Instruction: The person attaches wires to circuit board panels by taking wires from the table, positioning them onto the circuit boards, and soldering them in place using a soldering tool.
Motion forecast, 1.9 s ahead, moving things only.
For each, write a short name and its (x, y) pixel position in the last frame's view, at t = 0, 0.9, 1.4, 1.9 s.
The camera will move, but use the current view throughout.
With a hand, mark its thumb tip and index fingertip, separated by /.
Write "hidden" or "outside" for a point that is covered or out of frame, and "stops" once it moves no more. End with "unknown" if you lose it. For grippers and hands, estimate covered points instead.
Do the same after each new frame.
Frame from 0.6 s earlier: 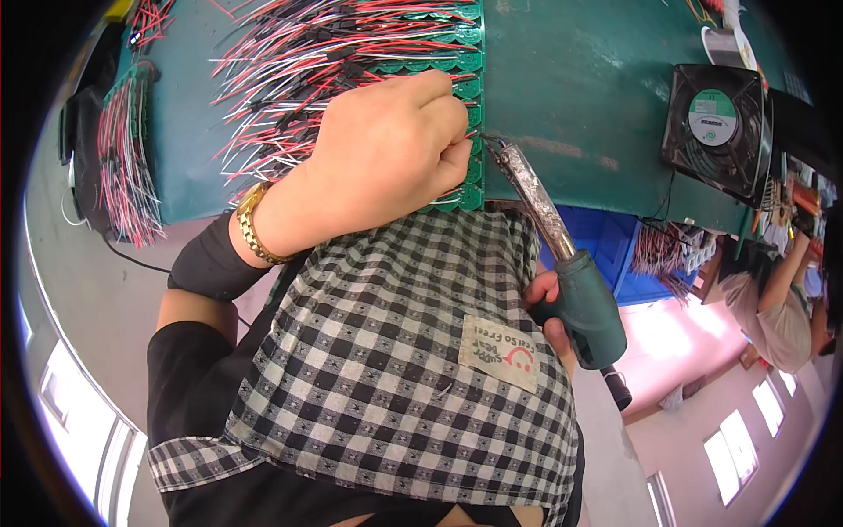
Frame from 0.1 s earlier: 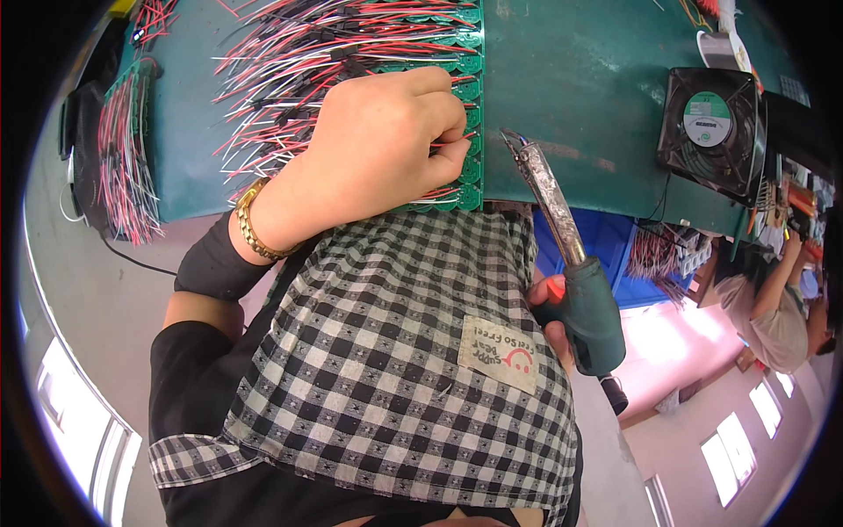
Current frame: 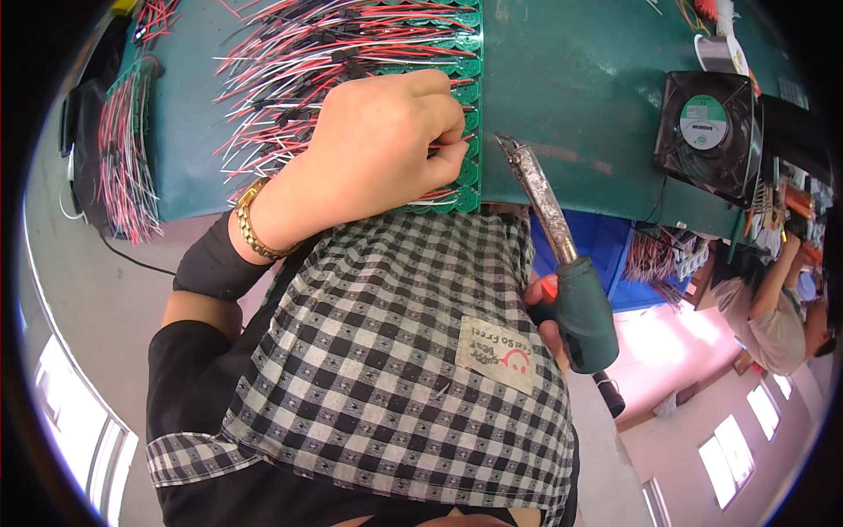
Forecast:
green-handled soldering gun: (574, 269) (592, 243) stops
left hand: (449, 137)/(437, 136) outside (182, 2)/(174, 5) outside
right hand: (562, 288)/(537, 294) (547, 294)/(550, 276) (541, 288)/(544, 268) (542, 298)/(545, 272)

